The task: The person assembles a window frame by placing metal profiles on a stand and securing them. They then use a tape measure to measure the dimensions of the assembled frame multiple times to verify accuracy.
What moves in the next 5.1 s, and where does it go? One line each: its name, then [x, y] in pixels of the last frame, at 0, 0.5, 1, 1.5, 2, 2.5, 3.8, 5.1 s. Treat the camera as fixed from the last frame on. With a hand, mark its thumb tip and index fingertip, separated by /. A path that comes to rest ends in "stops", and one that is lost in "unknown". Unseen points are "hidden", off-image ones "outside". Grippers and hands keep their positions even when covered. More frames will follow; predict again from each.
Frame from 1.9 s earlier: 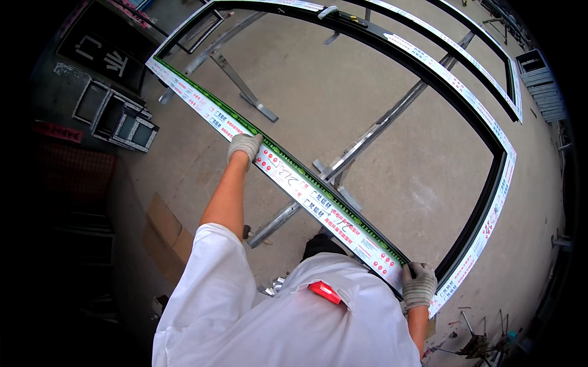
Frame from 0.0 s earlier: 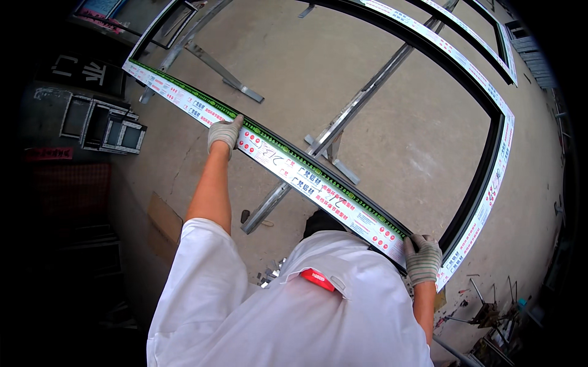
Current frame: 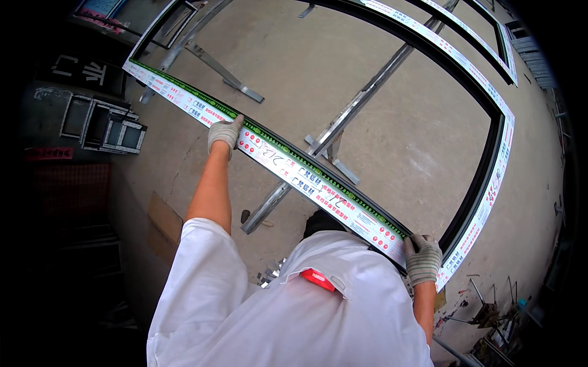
tape measure with green blade: [280, 146] [280, 145] [273, 142] [304, 165] [338, 193] [352, 200] [354, 211] [354, 214]
left hand: [242, 117]/[237, 129] [243, 118]/[237, 130] [242, 118]/[234, 129] [232, 114]/[224, 128] [226, 107]/[214, 121] [225, 104]/[212, 118] [216, 103]/[203, 115] [215, 108]/[201, 120]
right hand: [407, 241]/[412, 239] [408, 242]/[412, 239] [407, 242]/[411, 239] [411, 243]/[414, 243] [438, 273]/[441, 272] [441, 270]/[446, 268] stops

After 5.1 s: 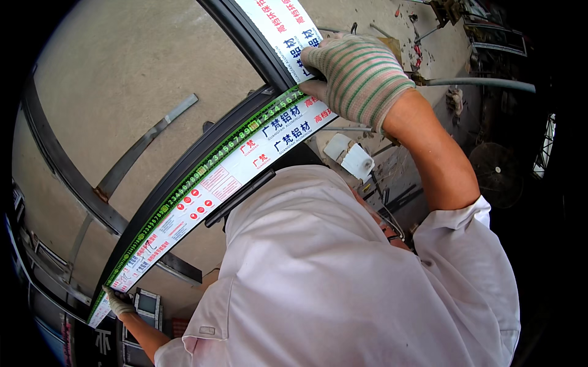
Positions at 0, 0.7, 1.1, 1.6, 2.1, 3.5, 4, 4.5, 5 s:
tape measure with green blade: [184, 186] [127, 250] [119, 258] [119, 258] [120, 261] [182, 188] [181, 187] [179, 190] [185, 184]
left hand: [103, 283]/[113, 296] [104, 272]/[115, 277] [106, 270]/[116, 272] [105, 271]/[116, 272] [105, 272]/[116, 273] [100, 281]/[112, 292] stops
right hand: [310, 83]/[316, 67] [335, 75]/[339, 60] [339, 65]/[344, 56] [333, 67]/[340, 58] [331, 67]/[338, 58] [310, 90]/[316, 72] [323, 85]/[333, 70] [320, 83]/[317, 61] [317, 85]/[320, 67]

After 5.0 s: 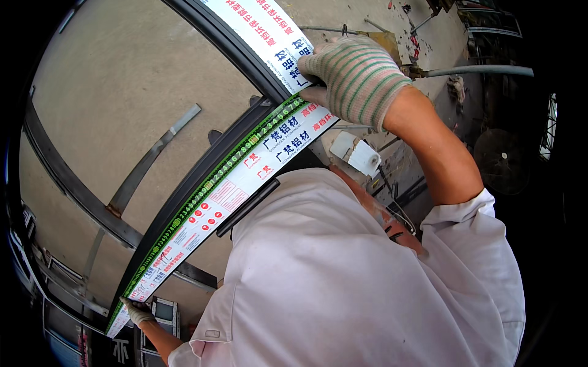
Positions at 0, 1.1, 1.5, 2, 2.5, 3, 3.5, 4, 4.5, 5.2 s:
tape measure with green blade: [195, 197] [195, 198] [191, 201] [192, 201] [191, 202] [192, 202] [191, 200] [190, 202] [167, 234] [150, 250]
left hand: [118, 295]/[131, 305] [118, 295]/[131, 305] [119, 294]/[130, 303] [118, 295]/[131, 304] [118, 295]/[131, 305] [119, 295]/[131, 305] [118, 295]/[131, 305] [119, 294]/[132, 304] [122, 291]/[134, 301] [121, 285]/[132, 292]

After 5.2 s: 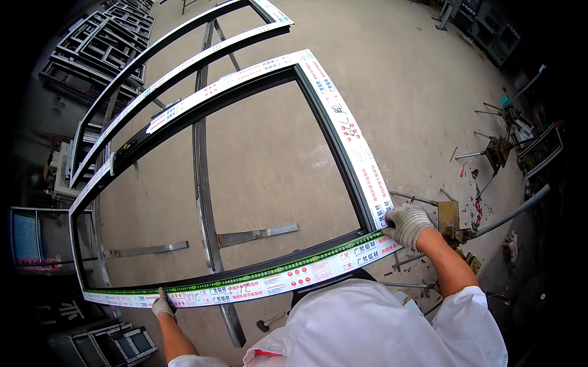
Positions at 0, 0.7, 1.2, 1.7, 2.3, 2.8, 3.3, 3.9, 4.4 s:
tape measure with green blade: [230, 280] [207, 284] [204, 285] [263, 256] [281, 222] [309, 192] [293, 154] [277, 76] [259, 48]
left hand: [159, 286]/[163, 298] [168, 285]/[175, 292] [181, 282]/[188, 279] [159, 264]/[165, 260] [193, 233]/[199, 230] [257, 197]/[263, 195] [251, 162]/[258, 162] [238, 83]/[242, 87] [233, 56]/[238, 60]
right hand: [385, 231]/[391, 223] [392, 226]/[397, 220] [389, 226]/[394, 220] [392, 226]/[396, 220] [416, 189]/[420, 186] [437, 160]/[440, 158] [417, 125]/[421, 123] [388, 71]/[391, 70] [360, 37]/[364, 37]

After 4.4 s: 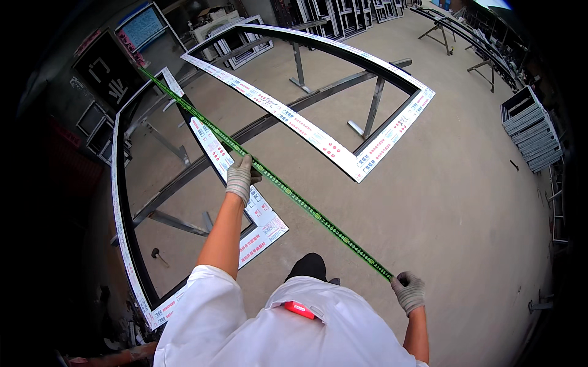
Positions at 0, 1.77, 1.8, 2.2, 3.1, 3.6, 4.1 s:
tape measure with green blade: [268, 174] [275, 96] stops
left hand: [248, 154]/[256, 159] [261, 91]/[262, 95] [262, 90]/[263, 95] [263, 86]/[267, 91] [262, 87]/[266, 92] [260, 88]/[263, 93] [261, 91]/[262, 97]
right hand: [393, 279]/[398, 282] [377, 174]/[383, 180] [377, 175]/[383, 180] [376, 175]/[382, 181] [376, 176]/[382, 182] [375, 174]/[380, 180] [373, 170]/[378, 176]

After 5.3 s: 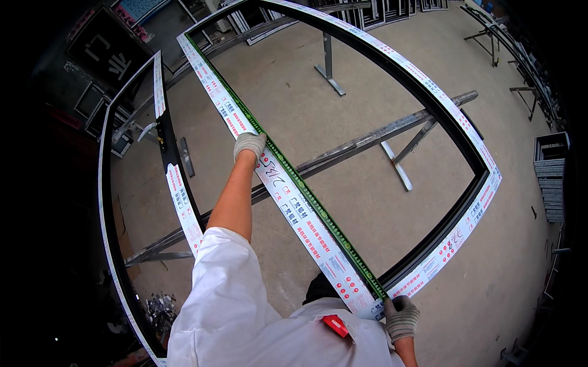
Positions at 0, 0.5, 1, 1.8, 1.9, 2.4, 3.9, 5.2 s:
tape measure with green blade: [283, 161] [283, 162] [294, 178] [297, 180] [294, 178] [290, 171] [282, 163] [290, 183]
left hand: [263, 136]/[259, 143] [262, 136]/[256, 144] [260, 134]/[254, 142] [261, 136]/[251, 130] [261, 135]/[255, 125] [262, 135]/[263, 130] unknown

